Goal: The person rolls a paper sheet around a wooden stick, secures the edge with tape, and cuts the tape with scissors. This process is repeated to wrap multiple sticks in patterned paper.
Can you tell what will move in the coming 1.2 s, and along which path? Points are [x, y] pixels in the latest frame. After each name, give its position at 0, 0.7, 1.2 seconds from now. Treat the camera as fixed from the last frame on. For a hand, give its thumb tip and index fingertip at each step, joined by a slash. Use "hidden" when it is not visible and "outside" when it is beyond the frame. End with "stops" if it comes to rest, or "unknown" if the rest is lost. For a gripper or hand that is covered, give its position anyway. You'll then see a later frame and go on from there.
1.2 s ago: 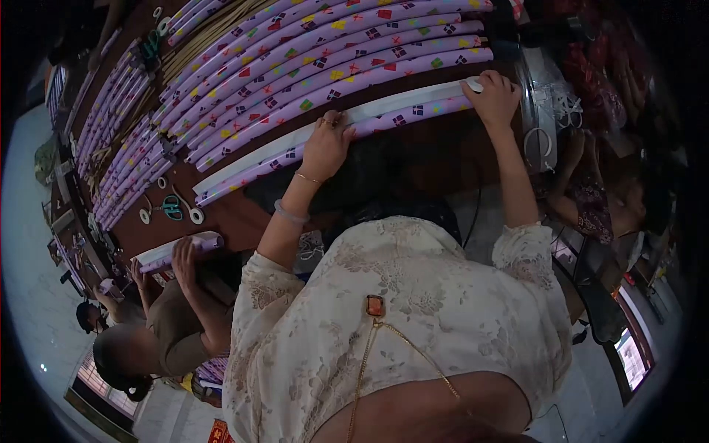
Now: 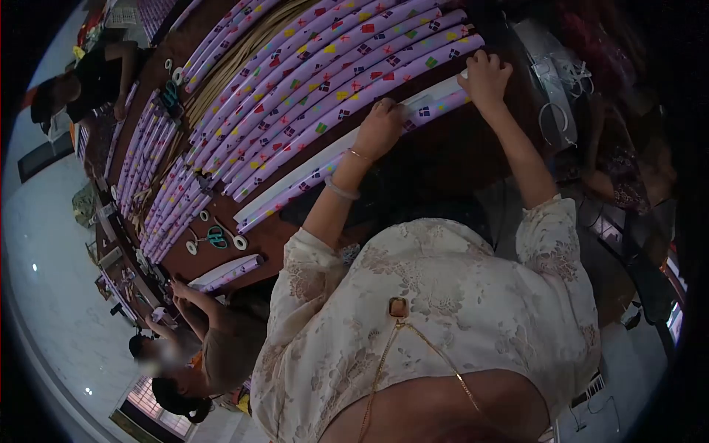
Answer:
left hand: [399, 118]/[400, 107] [369, 143]/[366, 134] [393, 129]/[392, 124]

